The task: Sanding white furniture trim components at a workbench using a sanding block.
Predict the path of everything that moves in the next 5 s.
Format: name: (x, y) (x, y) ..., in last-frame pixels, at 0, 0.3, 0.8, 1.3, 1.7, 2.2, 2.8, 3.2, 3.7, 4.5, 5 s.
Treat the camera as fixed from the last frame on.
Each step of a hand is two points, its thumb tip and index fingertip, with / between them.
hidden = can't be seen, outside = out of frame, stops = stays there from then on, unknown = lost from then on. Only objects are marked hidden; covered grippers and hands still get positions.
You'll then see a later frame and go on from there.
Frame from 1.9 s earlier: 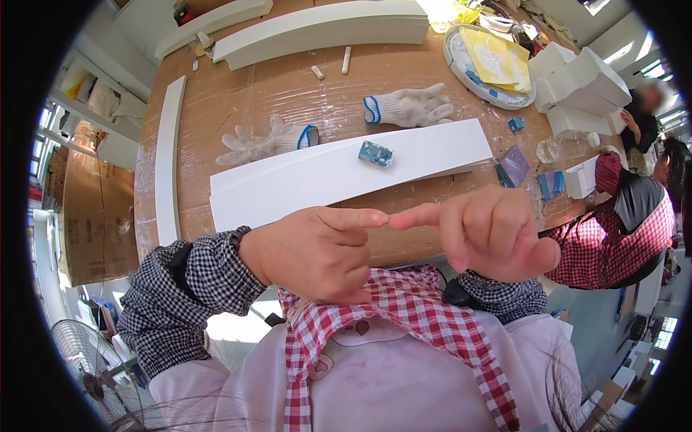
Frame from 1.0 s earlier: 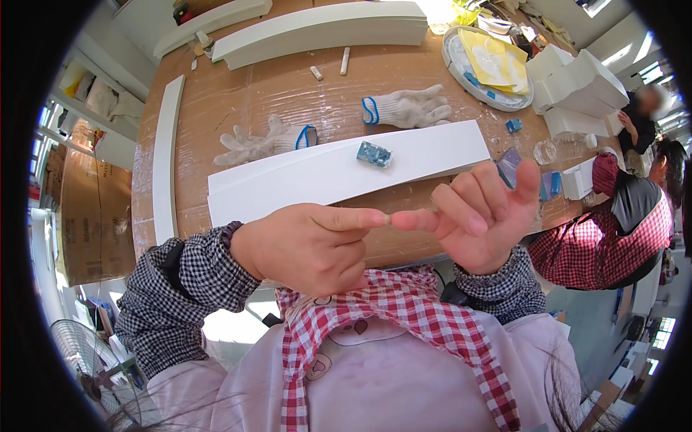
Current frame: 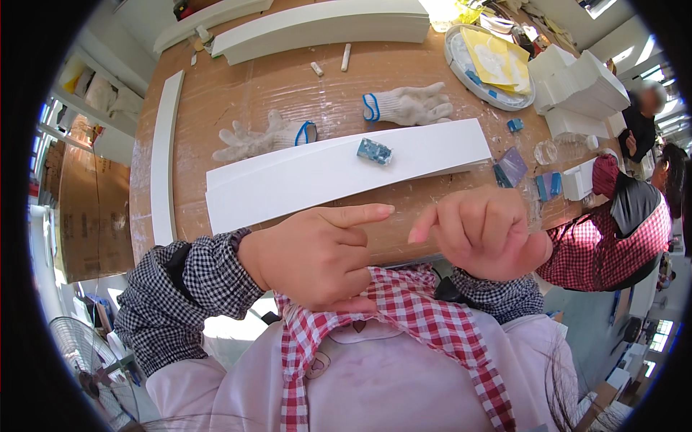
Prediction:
left hand: (366, 301)/(330, 278) (361, 282)/(325, 266) (353, 267)/(329, 256) (370, 278)/(340, 269) (383, 218)/(393, 204) (374, 221)/(381, 212) (368, 214)/(379, 223) (368, 222)/(379, 217) (333, 212)/(332, 207) (310, 86)/(308, 95) (306, 126)/(294, 107)
right hand: (558, 226)/(497, 252) (534, 163)/(499, 222) (518, 160)/(492, 223) (548, 207)/(491, 245) (551, 207)/(493, 245) (524, 282)/(477, 271) (487, 250)/(474, 264) (489, 253)/(477, 263) (483, 277)/(469, 262) (419, 103)/(423, 130) (394, 65)/(394, 87)

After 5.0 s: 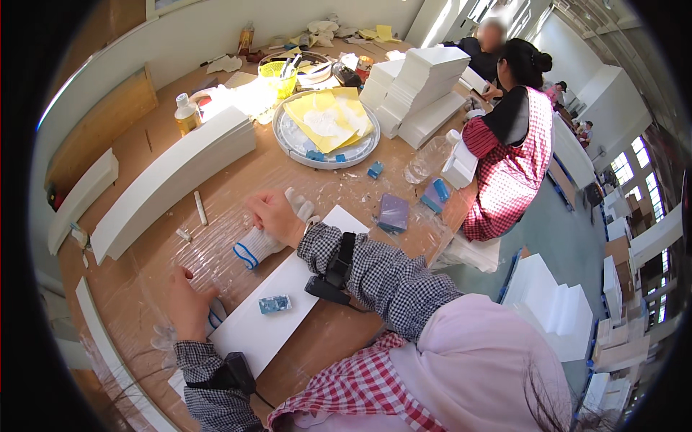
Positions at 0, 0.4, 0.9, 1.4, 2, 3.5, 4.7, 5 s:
white knit glove with blue cuff: (168, 336) (212, 313) (246, 232) (538, 298) (451, 302) (476, 287) (420, 309) hidden
left hand: (209, 289)/(190, 278) (200, 300)/(185, 284) (180, 243)/(168, 257) (367, 286)/(359, 289) (386, 310)/(374, 309) (410, 307)/(402, 309) (416, 303)/(403, 302) (315, 275)/(302, 276)
right hand: (242, 198)/(254, 218) (245, 193)/(252, 211) (266, 362)/(226, 281) (411, 298)/(389, 296) (410, 267)/(386, 288) (411, 217)/(386, 203) (392, 182)/(376, 196) (409, 171)/(391, 199)

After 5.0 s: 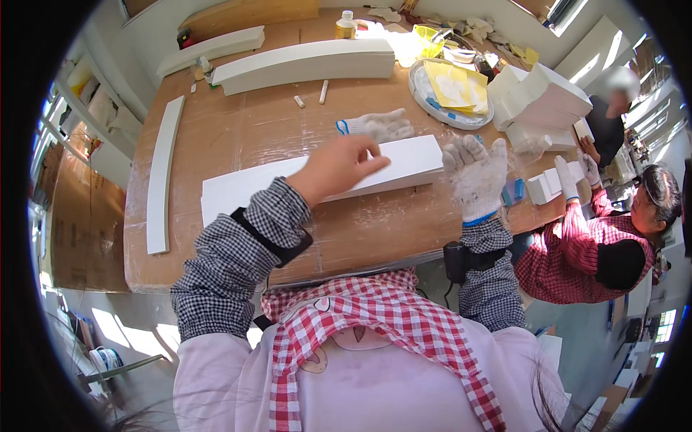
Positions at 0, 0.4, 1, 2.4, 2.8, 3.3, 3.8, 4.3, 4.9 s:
white knit glove with blue cuff: (376, 126) (376, 126) (381, 117) (376, 102) (378, 114) (341, 103) (343, 96) (336, 104) (332, 106)
left hand: (384, 165)/(374, 164) (333, 129)/(319, 141) (331, 123)/(331, 128) (346, 135)/(352, 107) (345, 144)/(354, 123) (350, 149)/(349, 131) (308, 98)/(337, 98) (360, 107)/(368, 91) (361, 102)/(362, 102)
right hand: (498, 137)/(474, 146) (429, 116)/(397, 124) (377, 122)/(379, 132) (355, 111)/(362, 121) (362, 126)/(367, 129) (347, 111)/(356, 116) (329, 113)/(340, 121) (305, 147)/(321, 148) (337, 107)/(349, 115)

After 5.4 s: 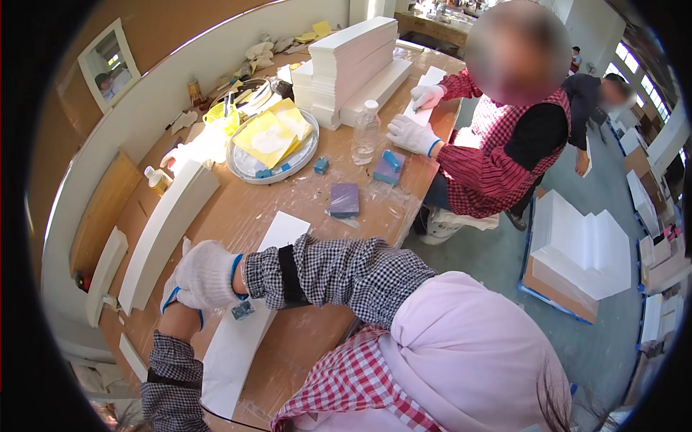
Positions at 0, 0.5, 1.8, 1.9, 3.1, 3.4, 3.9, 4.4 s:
small blue sanding block: (242, 310) (242, 310) (242, 310) (242, 310) (200, 351) (240, 236) (237, 276) (303, 179)
curved white trim board: (244, 324) (244, 324) (244, 324) (244, 324) (254, 284) (241, 319) (247, 304) (248, 301)
white knit glove with blue cuff: (177, 283) (196, 255) (163, 268) (165, 267) hidden hidden hidden hidden
left hand: (214, 219)/(235, 225) (190, 252)/(211, 245) (144, 241)/(155, 222) (144, 241)/(153, 222) (250, 373)/(207, 350) (247, 372)/(205, 346) (265, 333)/(227, 305) (266, 335)/(229, 306)
right hand: (187, 296)/(196, 285) (192, 315)/(197, 304) (197, 309)/(204, 287) (199, 309)/(206, 289) (209, 356)/(205, 346) (250, 216)/(240, 230) (245, 269)/(231, 258) (293, 166)/(300, 161)

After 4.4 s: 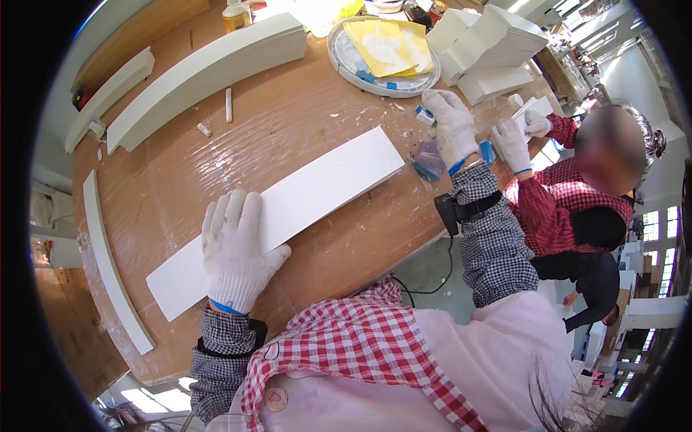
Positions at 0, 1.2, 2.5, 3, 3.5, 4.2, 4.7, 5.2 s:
small blue sanding block: (426, 116) (429, 164) (298, 115) (355, 102) (359, 103) (319, 126) (330, 119) (236, 202)
curved white trim board: (287, 207) (286, 210) (251, 229) (252, 221) (262, 215) (255, 236) (245, 236) (263, 242)
left hand: (279, 252)/(253, 198) (275, 247)/(254, 200) (326, 228)/(294, 165) (176, 320)/(130, 301) (212, 285)/(181, 226) (207, 293)/(178, 270) (349, 245)/(309, 189) (218, 295)/(172, 261)
right hand: (423, 95)/(424, 94) (425, 167)/(423, 153) (313, 129)/(299, 119) (373, 99)/(346, 100) (375, 104)/(348, 102) (342, 119)/(311, 120) (347, 116)/(317, 119) (252, 216)/(239, 210)

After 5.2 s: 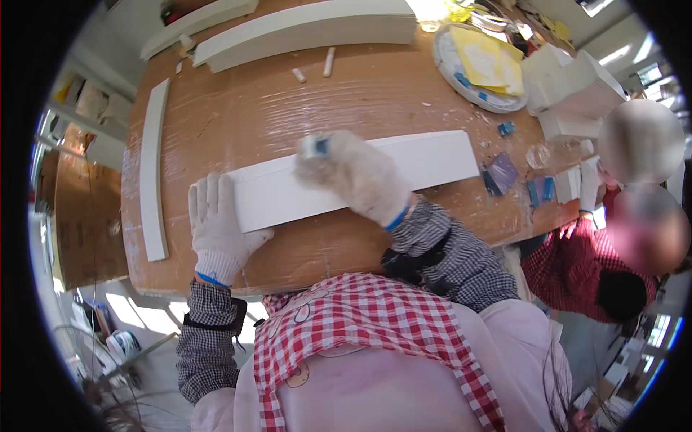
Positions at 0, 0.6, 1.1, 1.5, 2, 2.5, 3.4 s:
small blue sanding block: (316, 147) (495, 124) (486, 145) (486, 145) hidden hidden hidden
curved white trim board: (324, 194) (350, 178) (350, 177) (351, 173) (336, 175) (294, 187) (314, 181)
slim metal utility knife: hidden hidden (484, 183) (485, 172) (502, 137) (299, 141) (453, 136)
left hand: (257, 232)/(225, 183) (261, 228)/(234, 174) (266, 228)/(237, 174) (298, 215)/(265, 162) (258, 225)/(237, 196) (240, 225)/(228, 215) (243, 224)/(231, 210)
right hand: (331, 162)/(319, 153) (496, 129)/(502, 121) (496, 186)/(499, 187) (487, 182)/(492, 187) (498, 142)/(502, 135) (327, 150)/(327, 142) (443, 142)/(445, 130)

